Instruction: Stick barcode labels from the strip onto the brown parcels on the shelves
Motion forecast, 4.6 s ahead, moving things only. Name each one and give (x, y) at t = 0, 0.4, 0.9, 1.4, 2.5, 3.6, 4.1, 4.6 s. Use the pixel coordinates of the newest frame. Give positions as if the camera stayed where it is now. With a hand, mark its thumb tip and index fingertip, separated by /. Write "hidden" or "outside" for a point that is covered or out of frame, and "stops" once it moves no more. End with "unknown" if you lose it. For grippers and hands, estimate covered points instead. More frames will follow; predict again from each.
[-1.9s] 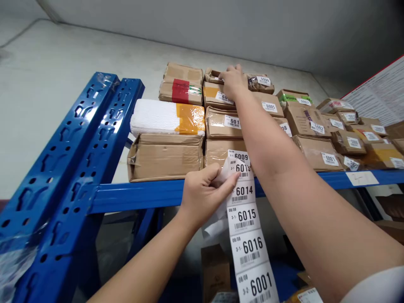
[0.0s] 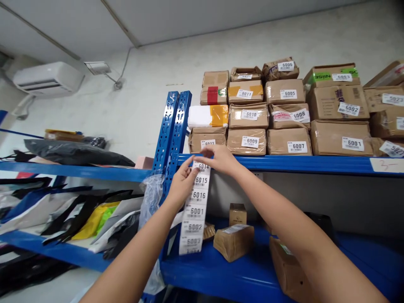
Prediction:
strip of barcode labels: (196, 206) (206, 193) (208, 174) (211, 171) outside hidden hidden (261, 250)
barcode label 6014: (202, 167) (210, 149) (208, 115) (215, 115) stops
barcode label 6015: (200, 181) (207, 163) (206, 142) (203, 140) (332, 263) (220, 97) (223, 101) (225, 96)
barcode label 6016: (198, 196) (207, 177) (208, 152) (208, 153) (343, 296) hidden hidden (271, 233)
barcode label 6001: (196, 212) (206, 192) (207, 162) (211, 166) hidden hidden hidden (263, 244)
barcode label 6002: (193, 228) (205, 207) (207, 172) (212, 180) hidden hidden hidden hidden
barcode label 6003: (191, 242) (204, 221) (209, 189) (214, 194) hidden hidden hidden hidden
left hand: (201, 167)/(201, 167) (209, 150)/(205, 154) (205, 143)/(203, 148) (203, 142)/(208, 145) (331, 259)/(321, 256) (213, 94)/(207, 91) (222, 100)/(192, 86) (267, 241)/(269, 242)
right hand: (201, 157)/(201, 154) (208, 150)/(210, 146) (212, 114)/(208, 115) (209, 147)/(209, 145) outside/(334, 298) unknown

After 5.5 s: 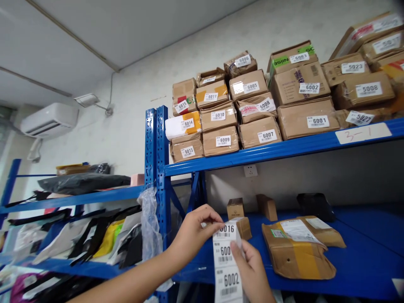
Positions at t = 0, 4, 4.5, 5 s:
strip of barcode labels: (227, 263) hidden hidden (245, 298)
plain brown cardboard parcel: (184, 88) (185, 92) (176, 111) (153, 158)
left hand: (224, 225)/(222, 227) (219, 134)/(208, 133) unknown

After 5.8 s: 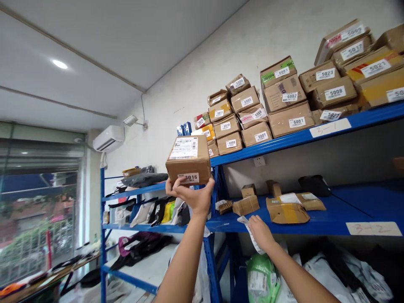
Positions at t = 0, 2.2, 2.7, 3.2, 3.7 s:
strip of barcode labels: (253, 236) hidden hidden outside outside
plain brown cardboard parcel: (189, 160) hidden (196, 108) hidden hidden
barcode label 6016: (189, 178) hidden (195, 110) hidden hidden

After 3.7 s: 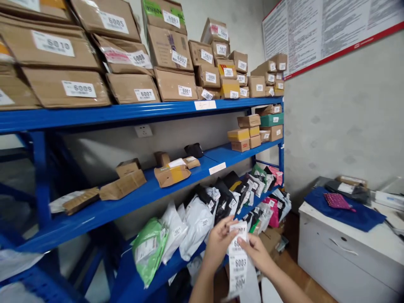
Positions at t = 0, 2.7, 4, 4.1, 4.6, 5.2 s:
strip of barcode labels: (239, 263) hidden (270, 143) (268, 141) (265, 143) (265, 138)
barcode label 6001: (238, 230) (259, 144) hidden hidden hidden hidden
barcode label 6002: hidden hidden (260, 139) (259, 137) (257, 128) (257, 128)
barcode label 6003: (239, 263) hidden (261, 144) (260, 142) (258, 139) (258, 135)
barcode label 6004: (238, 283) hidden (271, 144) (269, 143) (268, 140) (266, 136)
right hand: (238, 239)/(235, 245) (265, 140)/(264, 141) (267, 133)/(265, 133) (266, 130)/(265, 130) (261, 126)/(259, 124) (265, 131)/(264, 130)

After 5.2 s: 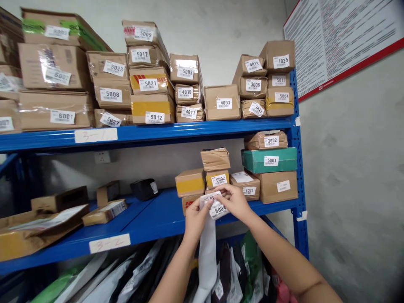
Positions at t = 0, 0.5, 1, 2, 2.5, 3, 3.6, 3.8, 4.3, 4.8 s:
strip of barcode labels: (211, 217) (219, 211) (204, 220) (182, 257) (184, 244) (121, 243) (128, 229) (142, 285) outside outside
small brown parcel with yellow tape: (190, 182) (190, 182) (190, 182) (190, 182) (190, 182) (190, 182) (192, 183) (188, 183) (164, 224) (156, 237)
barcode label 6003: (211, 199) (215, 162) stops
barcode label 6004: (219, 210) (227, 197) (207, 206) (192, 208) stops
barcode label 6005: hidden (224, 212) (207, 220) (183, 244) (185, 223) (188, 184) (192, 184) (187, 187) hidden hidden
left hand: (212, 201)/(211, 197) (223, 200)/(221, 199) (200, 209)/(203, 210) (178, 248)/(184, 245) (182, 226)/(185, 235) (171, 202)/(173, 184) (174, 199)/(181, 176) (173, 201)/(176, 181) (165, 254)/(128, 253) (163, 260)/(123, 262)
right hand: (215, 197)/(214, 194) (219, 158)/(217, 159) (214, 180)/(211, 176) (195, 206)/(192, 201) (190, 218)/(189, 219) (192, 185)/(190, 185) (197, 190)/(198, 176) (192, 192)/(198, 175) (176, 265)/(172, 253) (171, 283)/(161, 275)

